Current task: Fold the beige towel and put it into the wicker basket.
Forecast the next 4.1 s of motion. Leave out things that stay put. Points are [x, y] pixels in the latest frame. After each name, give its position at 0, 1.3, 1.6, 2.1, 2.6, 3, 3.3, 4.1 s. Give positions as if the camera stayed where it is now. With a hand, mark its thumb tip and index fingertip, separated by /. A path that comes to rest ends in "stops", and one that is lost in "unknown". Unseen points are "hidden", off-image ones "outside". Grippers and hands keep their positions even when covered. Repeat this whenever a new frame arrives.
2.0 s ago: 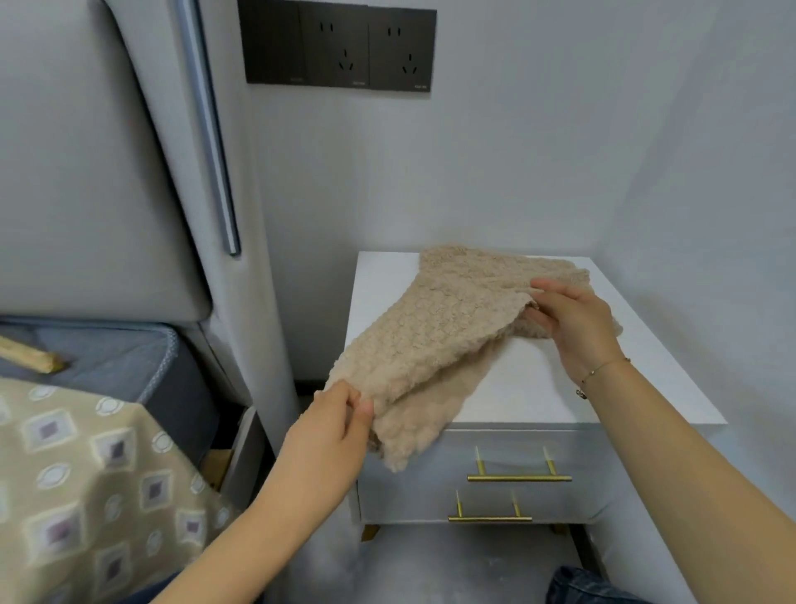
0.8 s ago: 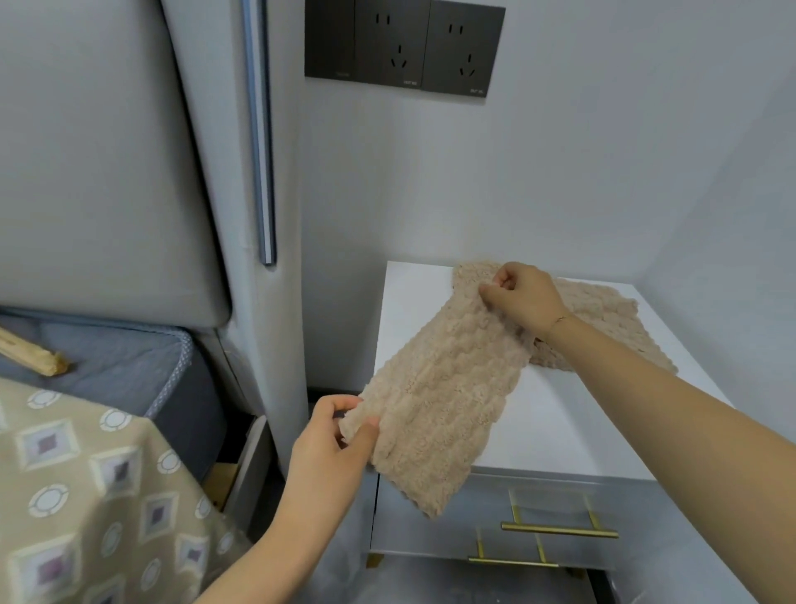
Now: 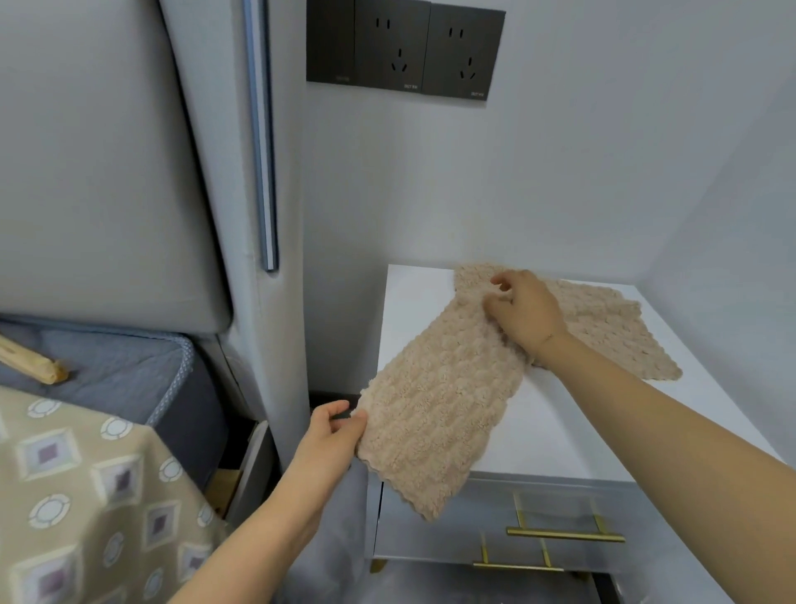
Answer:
beige textured towel: [444, 392] [468, 403] [468, 403] [465, 408] [463, 404] [460, 401] [461, 404] [463, 422]
left hand: [364, 407]/[360, 409] [438, 432]/[454, 391] [456, 476]/[469, 452] [413, 482]/[442, 436] [432, 427]/[400, 438] [427, 425]/[407, 388] [417, 439]/[426, 414] [433, 463]/[390, 459]
right hand: [488, 296]/[492, 282] [527, 350]/[489, 331] [542, 495]/[487, 435] [516, 484]/[499, 453] [510, 432]/[519, 450] [496, 424]/[513, 406] [508, 434]/[485, 415] [509, 460]/[518, 458]

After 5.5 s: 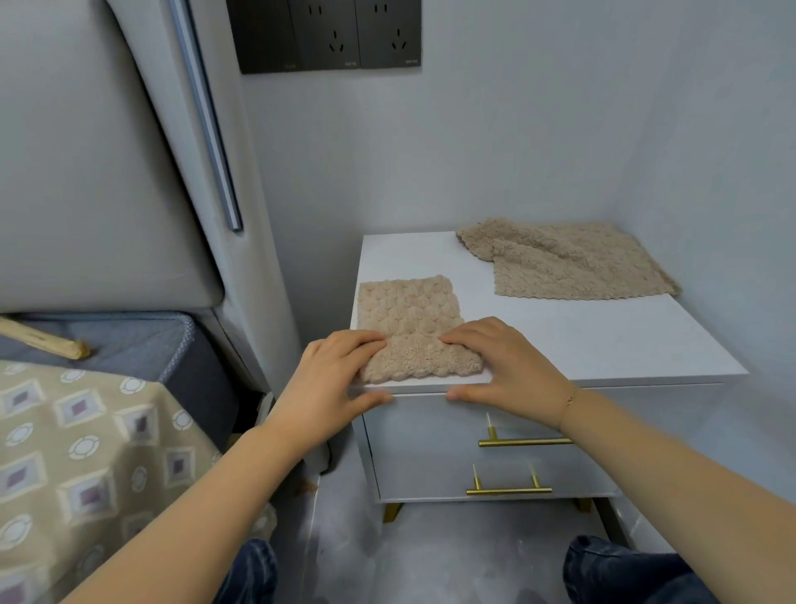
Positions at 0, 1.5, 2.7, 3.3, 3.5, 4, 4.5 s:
beige textured towel: [414, 330] [418, 342] [415, 335] [556, 363] [695, 421] hidden outside
left hand: [400, 397]/[388, 346] [385, 341]/[395, 332] [395, 332]/[362, 351] [518, 366]/[520, 359] [635, 437]/[633, 428] unknown
right hand: [443, 392]/[436, 335] [454, 355]/[447, 334] [433, 307]/[482, 328] [598, 307]/[601, 315] [763, 373]/[721, 362] unknown

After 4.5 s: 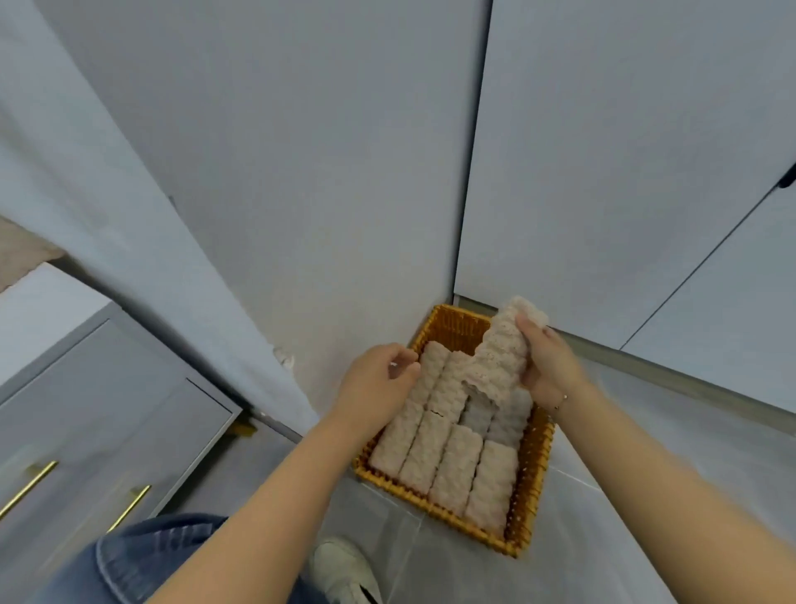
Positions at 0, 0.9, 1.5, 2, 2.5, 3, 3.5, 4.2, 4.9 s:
beige textured towel: [501, 352] [482, 398] [481, 392] [483, 402] hidden hidden hidden hidden hidden
beige textured towel: [19, 252] [19, 252] [19, 252] [19, 252] [19, 252] [19, 252] outside outside outside
left hand: [417, 358]/[421, 354] [408, 419]/[414, 390] [411, 423]/[418, 400] [396, 422]/[400, 409] [77, 449]/[87, 401] outside outside outside outside
right hand: [516, 316]/[510, 319] [481, 382]/[505, 384] [472, 413]/[498, 394] [451, 413]/[445, 397] [135, 431]/[119, 408] outside outside outside outside

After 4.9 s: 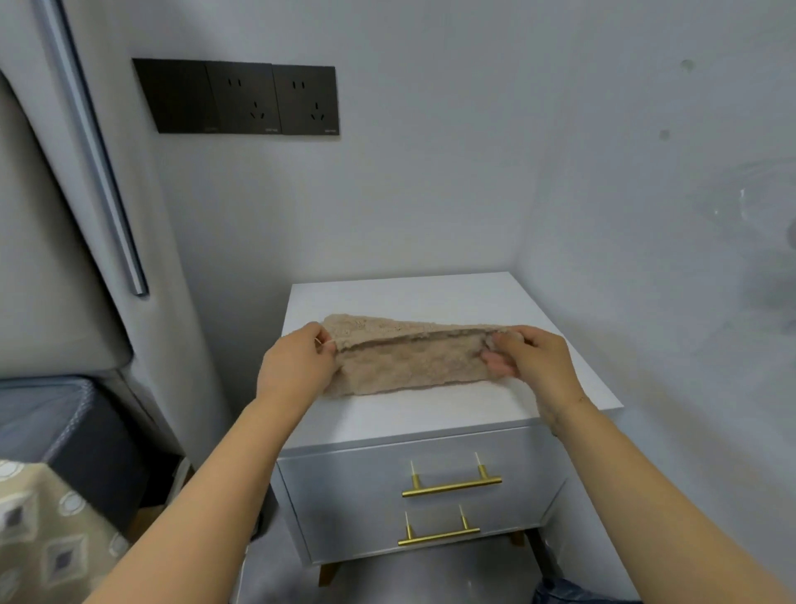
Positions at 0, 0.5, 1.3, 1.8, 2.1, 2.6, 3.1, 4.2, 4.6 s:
beige textured towel: [410, 355] [429, 292] [408, 376] [403, 374] [404, 376] [396, 375] [392, 370] stops
left hand: [326, 339]/[327, 347] [320, 299]/[327, 293] [328, 356]/[317, 347] [312, 339]/[300, 354] [317, 330]/[307, 313] [331, 352]/[325, 347] [337, 382]/[322, 375] [368, 428]/[354, 430] [363, 390]/[328, 403]
right hand: [497, 338]/[490, 345] [528, 301]/[526, 293] [477, 322]/[484, 340] [464, 327]/[482, 337] [464, 321]/[481, 302] [424, 383]/[427, 377] [436, 344]/[421, 331] [429, 419]/[432, 420] [423, 385]/[465, 405]

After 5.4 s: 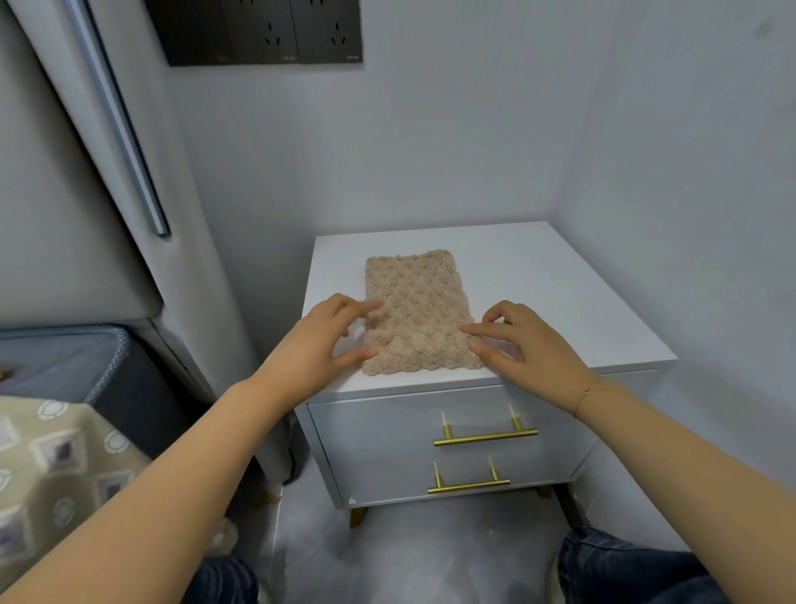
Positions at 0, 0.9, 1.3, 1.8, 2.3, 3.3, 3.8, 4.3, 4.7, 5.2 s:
beige textured towel: [418, 314] [421, 333] [418, 325] [418, 323] [415, 320] [423, 344] [422, 336] [418, 334] [423, 341] [481, 342]
left hand: [378, 347]/[387, 308] [378, 384]/[384, 378] [382, 345]/[336, 366] [381, 333]/[358, 328] [386, 334]/[395, 321] [397, 379]/[380, 379] [394, 325]/[343, 352] [387, 319]/[379, 289] [396, 327]/[406, 324] [458, 343]/[455, 352]
right hand: [472, 340]/[459, 327] [476, 384]/[473, 363] [461, 333]/[503, 362] [455, 323]/[482, 334] [461, 330]/[450, 322] [468, 377]/[469, 358] [452, 320]/[501, 339] [447, 306]/[473, 325] [446, 308]/[464, 326] [500, 284]/[513, 276]

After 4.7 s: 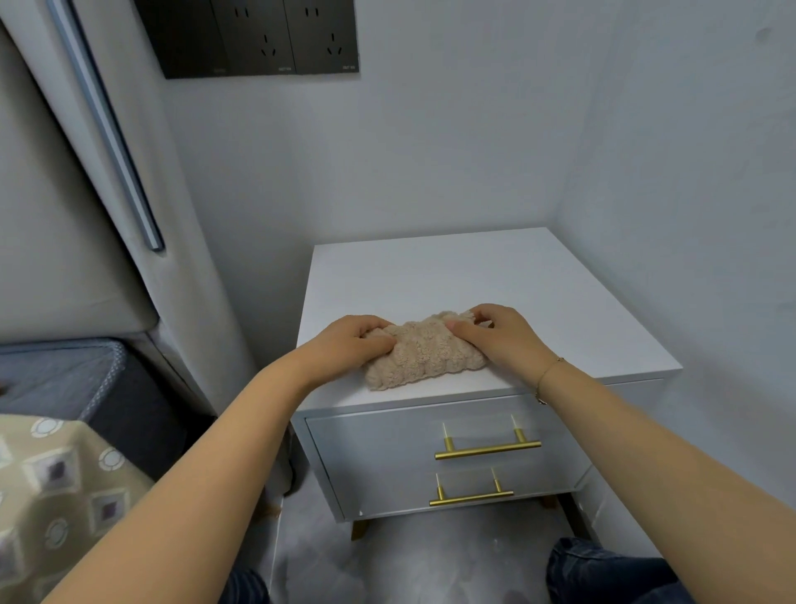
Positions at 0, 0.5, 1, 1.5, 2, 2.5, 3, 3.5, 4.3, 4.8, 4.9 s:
beige textured towel: [423, 351] [486, 353] [626, 412] hidden hidden outside outside outside outside outside outside
left hand: [395, 338]/[405, 335] [458, 356]/[456, 364] [559, 403]/[589, 385] outside outside outside outside outside outside outside outside
right hand: [445, 318]/[464, 337] [500, 295]/[513, 286] [621, 346]/[610, 314] outside outside outside outside outside outside outside outside

